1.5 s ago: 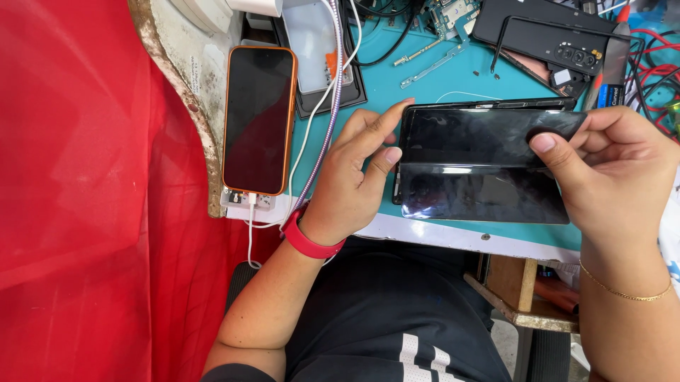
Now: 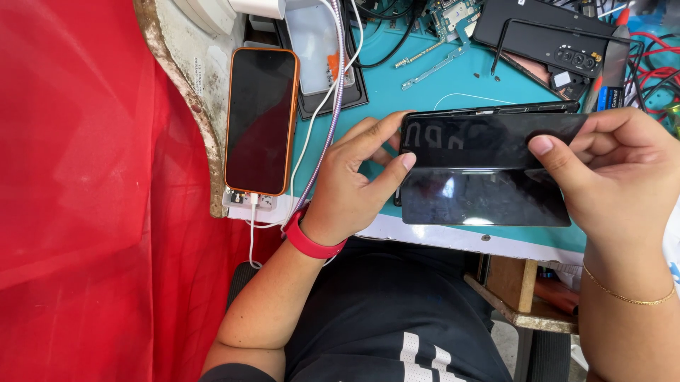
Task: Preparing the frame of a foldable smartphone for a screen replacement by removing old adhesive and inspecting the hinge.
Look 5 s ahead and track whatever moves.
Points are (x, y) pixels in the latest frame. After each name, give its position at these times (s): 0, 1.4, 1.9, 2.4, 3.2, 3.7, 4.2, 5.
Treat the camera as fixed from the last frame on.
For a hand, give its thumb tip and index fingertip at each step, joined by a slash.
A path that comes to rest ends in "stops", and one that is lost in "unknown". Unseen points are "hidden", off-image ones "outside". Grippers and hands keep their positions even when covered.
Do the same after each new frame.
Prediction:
black foldable phone with loose screen: (487, 166) (487, 169) (489, 171) (489, 171) (500, 245) (499, 241) (509, 270) (499, 186)
left hand: (409, 157)/(409, 113) (409, 160)/(413, 119) (409, 157)/(413, 119) (408, 155)/(410, 129) (410, 247)/(419, 250) (407, 229)/(415, 235) (400, 304)/(412, 306) (425, 162)/(428, 144)
right hand: (543, 136)/(580, 139) (547, 136)/(581, 144) (547, 134)/(577, 140) (549, 134)/(580, 143) (568, 294)/(590, 266) (558, 278)/(589, 269) (601, 331)/(605, 297) (565, 154)/(588, 160)

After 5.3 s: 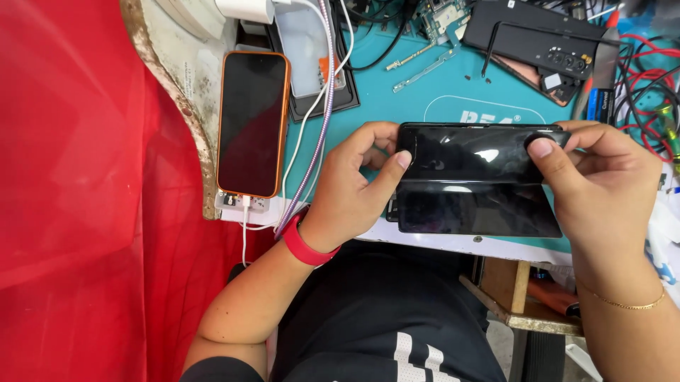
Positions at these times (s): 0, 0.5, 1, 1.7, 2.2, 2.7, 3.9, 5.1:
left hand: (406, 154)/(404, 141) (403, 150)/(405, 134) (375, 148)/(406, 125) (376, 153)/(402, 120) (376, 153)/(400, 118) (379, 152)/(400, 117) (379, 154)/(401, 119) (403, 152)/(403, 142)

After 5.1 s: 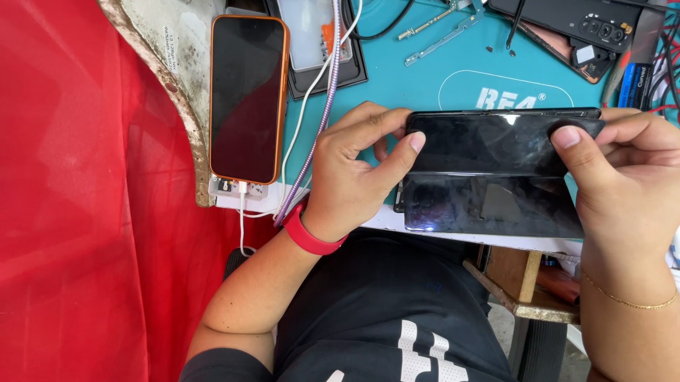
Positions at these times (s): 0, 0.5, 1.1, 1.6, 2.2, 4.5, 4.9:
black foldable phone with loose screen: (496, 173) (496, 173) (498, 173) (490, 173) (494, 172) (519, 322) (517, 296)
left hand: (417, 137)/(417, 126) (416, 136)/(419, 122) (419, 140)/(422, 113) (413, 136)/(415, 112) (413, 134)/(419, 109) (383, 373)/outside (394, 361)/(424, 378)

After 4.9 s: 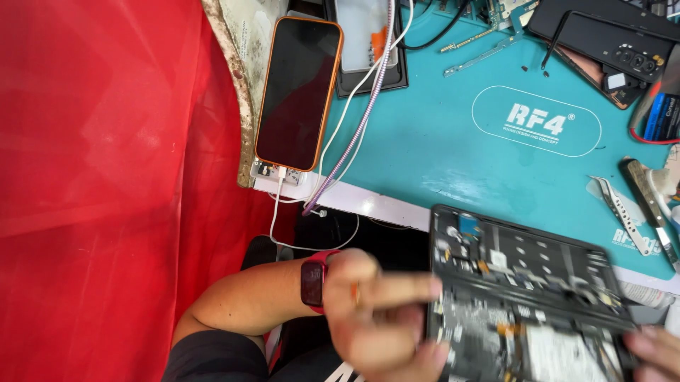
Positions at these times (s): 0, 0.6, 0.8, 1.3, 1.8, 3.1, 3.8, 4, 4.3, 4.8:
black foldable phone with loose screen: (531, 302) (533, 155) (529, 155) stops
left hand: (416, 335)/(446, 351) (447, 96)/(472, 74) (445, 102)/(469, 76) (441, 102)/(466, 78) (453, 125)/(469, 79) (459, 123)/(468, 85) stops
right hand: (643, 380)/(638, 338) (614, 124)/(636, 143) (607, 123)/(632, 142) (601, 127)/(626, 143) (598, 129)/(624, 147) (599, 131)/(632, 150) (595, 128)/(622, 148) stops

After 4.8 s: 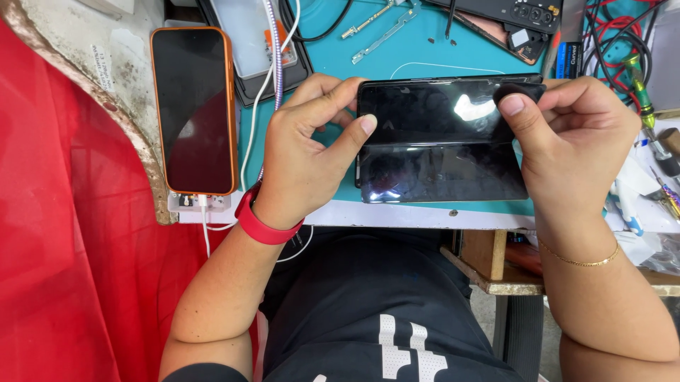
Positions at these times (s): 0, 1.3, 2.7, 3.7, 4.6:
black foldable phone with loose screen: (446, 139) (445, 138) (503, 203) (490, 238) (559, 109)
left hand: (369, 118)/(368, 82) (372, 118)/(367, 80) (384, 155)/(393, 111) (404, 241)/(425, 217) (484, 245)/(496, 192)
right hand: (509, 93)/(537, 107) (500, 94)/(536, 113) (578, 338)/(599, 324) (455, 317)/(442, 312) (674, 161)/(637, 101)

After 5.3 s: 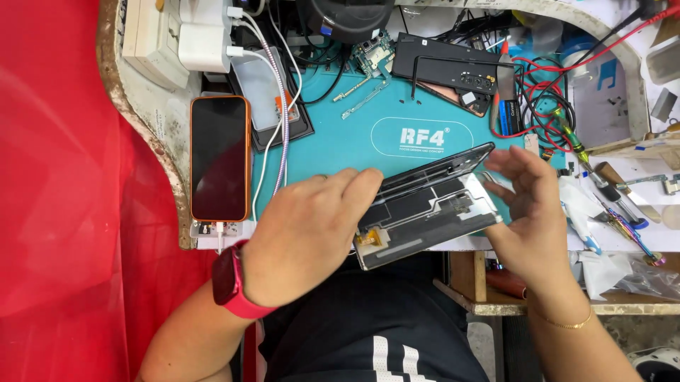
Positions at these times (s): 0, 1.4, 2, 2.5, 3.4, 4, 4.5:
black foldable phone with loose screen: (425, 207) (427, 208) (428, 209) (426, 214) (420, 209) (417, 193) (406, 200)
silver perforated tweezers: hidden hidden hidden hidden hidden (596, 173) (425, 201)
left hand: (339, 202)/(362, 194) (398, 227)/(353, 170) (400, 223)/(353, 179) (401, 226)/(349, 187) (401, 229)/(347, 182) (398, 211)/(345, 169) (396, 217)/(343, 175)
right hand: (490, 218)/(512, 154) (468, 204)/(475, 176) (460, 199)/(471, 180) (458, 206)/(469, 181) (516, 197)/(518, 196) (613, 200)/(593, 162) (476, 218)/(450, 194)

